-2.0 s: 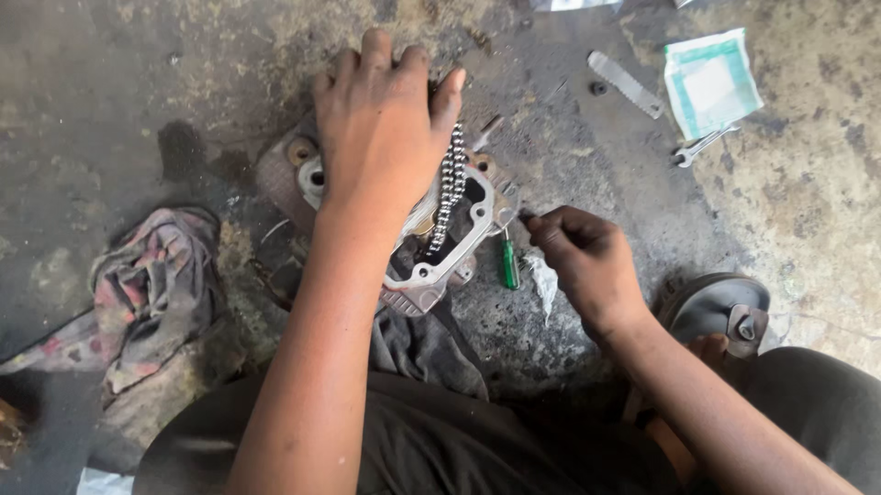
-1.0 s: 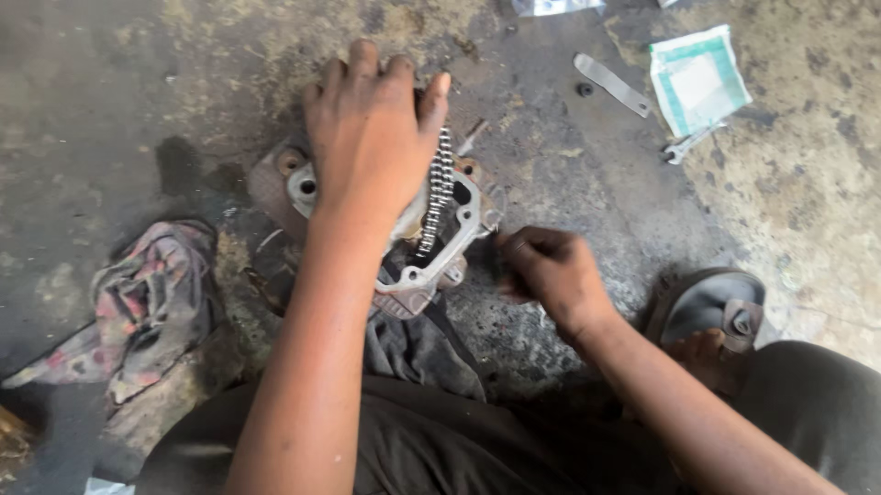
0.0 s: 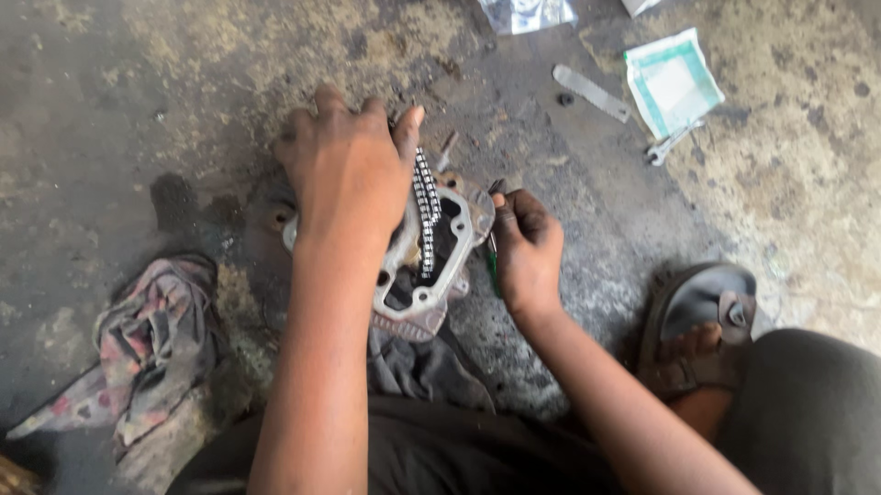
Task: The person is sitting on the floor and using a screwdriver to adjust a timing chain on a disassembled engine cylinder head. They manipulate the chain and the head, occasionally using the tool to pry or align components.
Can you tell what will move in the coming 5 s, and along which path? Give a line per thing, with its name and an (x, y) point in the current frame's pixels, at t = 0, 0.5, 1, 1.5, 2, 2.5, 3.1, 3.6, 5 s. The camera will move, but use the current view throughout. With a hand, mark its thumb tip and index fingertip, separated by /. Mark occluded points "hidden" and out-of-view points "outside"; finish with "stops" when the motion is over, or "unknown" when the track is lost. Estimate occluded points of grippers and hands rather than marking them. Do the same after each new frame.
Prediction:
small dark folded sandpaper strip: (497, 190) (501, 191) (498, 184) (497, 179) (501, 202) (490, 187) (496, 207) (494, 210) (489, 184)
left hand: (419, 112)/(374, 111) (396, 91)/(373, 109) (385, 94)/(366, 110) (385, 100)/(364, 116) (386, 96)/(365, 116) (377, 93)/(359, 117) (379, 85)/(358, 102) (374, 97)/(358, 113) (395, 93)/(371, 106)
right hand: (496, 195)/(499, 223) (500, 208)/(493, 209) (504, 192)/(497, 200) (500, 185)/(497, 213) (501, 207)/(497, 229) (491, 191)/(487, 218) (493, 206)/(484, 227) (491, 215)/(482, 231) (493, 195)/(490, 210)

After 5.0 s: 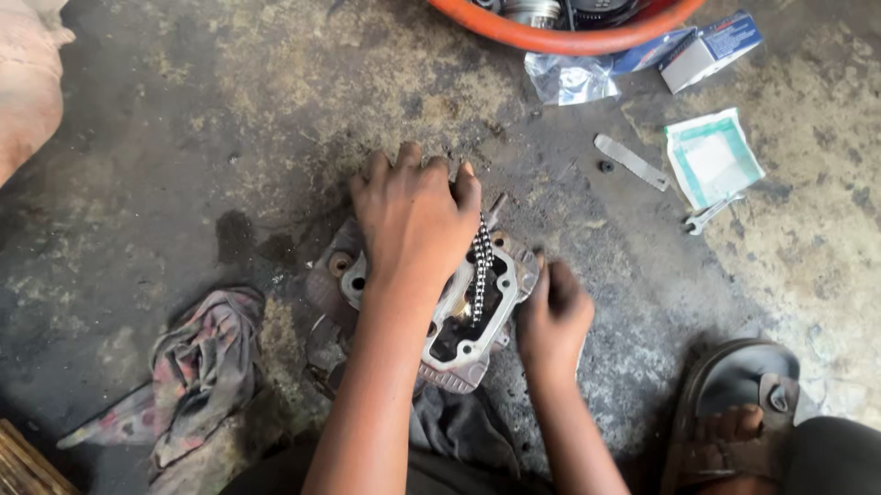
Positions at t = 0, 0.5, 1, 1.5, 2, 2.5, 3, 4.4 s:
small dark folded sandpaper strip: (538, 253) (536, 264) (595, 240) (534, 249) (530, 264) (586, 264) (565, 269) (527, 279)
right hand: (542, 264)/(537, 277) (537, 279)/(530, 285) (601, 239)/(580, 273) (536, 255)/(540, 288) (530, 268)/(526, 298) (585, 270)/(600, 268) (571, 274)/(554, 267) (533, 279)/(535, 291)

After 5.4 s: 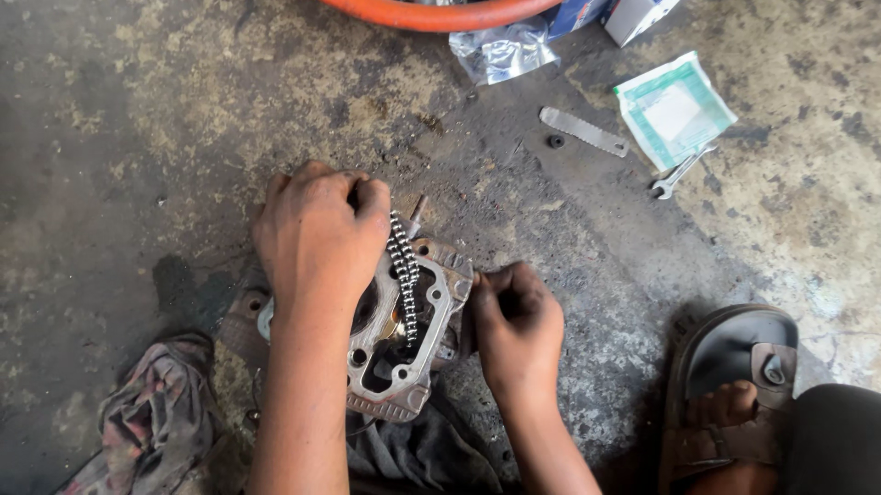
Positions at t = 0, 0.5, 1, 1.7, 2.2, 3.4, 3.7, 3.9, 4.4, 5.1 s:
small dark folded sandpaper strip: (472, 292) (470, 254) (470, 251) (478, 306) (492, 282) (461, 324) (465, 317) (464, 317) (473, 263) (542, 219)
left hand: (367, 182)/(362, 190) (365, 178)/(354, 190) (364, 189)/(353, 199) (362, 183)/(350, 204) (358, 184)/(352, 198) (362, 183)/(358, 192) (363, 179)/(354, 190) (361, 181)/(355, 190) (363, 181)/(353, 190) (356, 181)/(346, 194)
right hand: (478, 272)/(486, 295) (474, 259)/(493, 279) (475, 254)/(484, 261) (478, 307)/(485, 310) (491, 289)/(508, 288) (470, 308)/(474, 316) (472, 285)/(475, 300) (472, 282)/(474, 298) (478, 253)/(487, 265) (538, 220)/(540, 226)

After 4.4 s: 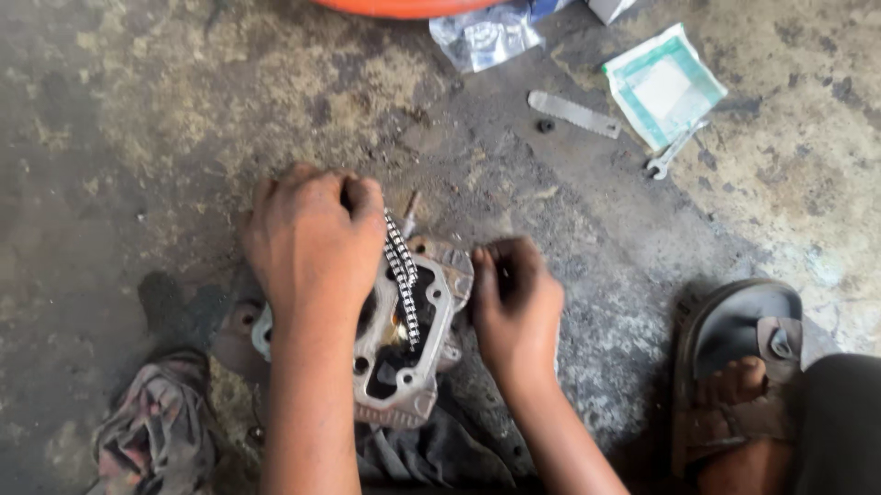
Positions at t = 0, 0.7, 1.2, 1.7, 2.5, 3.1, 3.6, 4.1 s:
small dark folded sandpaper strip: (476, 256) (544, 206) (475, 288) (477, 282) (474, 291) (473, 292) (535, 233) (488, 265)
right hand: (480, 246)/(491, 257) (540, 207)/(542, 214) (474, 289)/(491, 302) (486, 278)/(494, 290) (475, 295)/(487, 303) (479, 291)/(489, 295) (535, 244)/(535, 244) (496, 277)/(493, 260)

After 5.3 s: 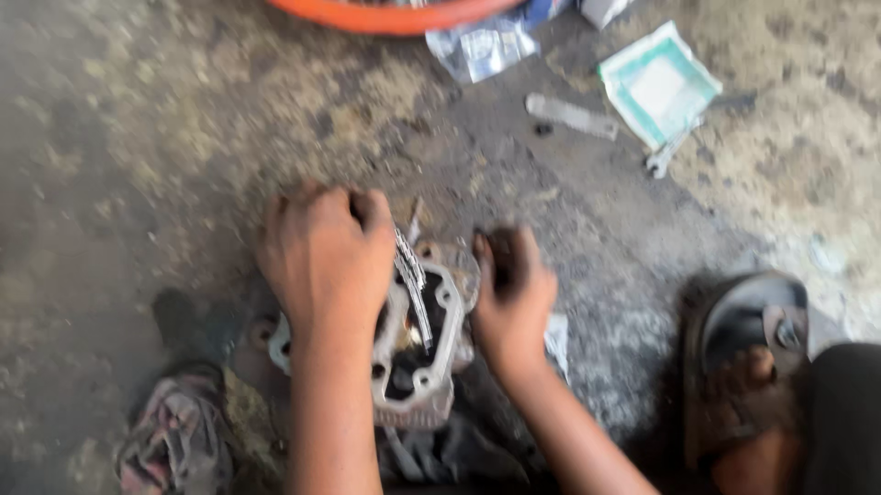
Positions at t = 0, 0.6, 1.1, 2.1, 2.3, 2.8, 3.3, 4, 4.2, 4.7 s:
small dark folded sandpaper strip: (479, 238) (523, 239) (475, 221) (479, 253) (466, 232) (472, 240) (485, 240) (478, 242) (479, 245) (466, 235)
left hand: (359, 189)/(351, 207) (362, 188)/(352, 201) (361, 191)/(352, 211) (349, 197)/(347, 215) (352, 201)/(342, 216) (353, 204)/(334, 212) (352, 192)/(337, 200) (357, 207)/(348, 205) (355, 207)/(350, 205) (353, 204)/(340, 209)
right hand: (482, 245)/(492, 245) (523, 239)/(530, 247) (481, 234)/(492, 234) (480, 265)/(489, 268) (465, 236)/(475, 242) (472, 245)/(482, 245) (501, 235)/(505, 245) (476, 244)/(487, 254) (477, 246)/(489, 253) (467, 243)/(484, 252)

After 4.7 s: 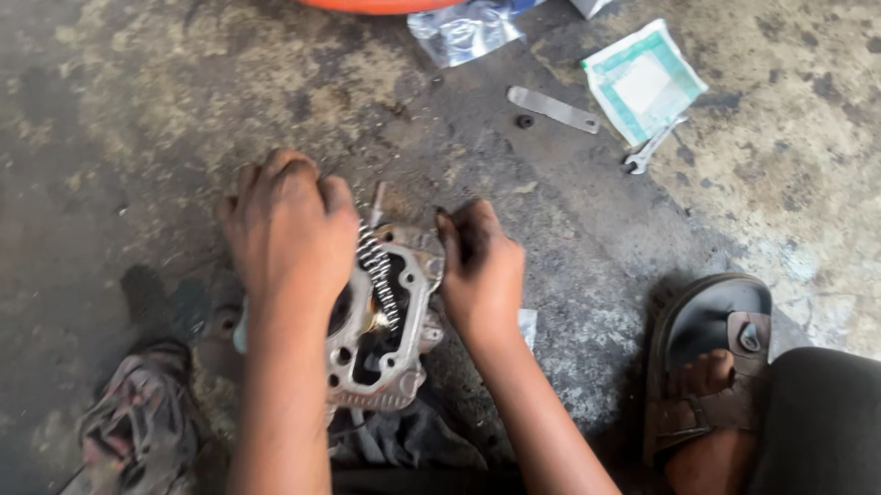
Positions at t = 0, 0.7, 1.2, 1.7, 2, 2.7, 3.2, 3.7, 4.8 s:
small dark folded sandpaper strip: (440, 214) (444, 218) (461, 230) (517, 224) (523, 221) (478, 225) (469, 243) (469, 249) (467, 277)
right hand: (441, 223)/(457, 233) (455, 224)/(456, 225) (461, 232)/(472, 248) (527, 212)/(527, 227) (530, 225)/(532, 231) (488, 237)/(489, 231) (476, 250)/(465, 239) (465, 260)/(457, 244) (477, 263)/(474, 254)

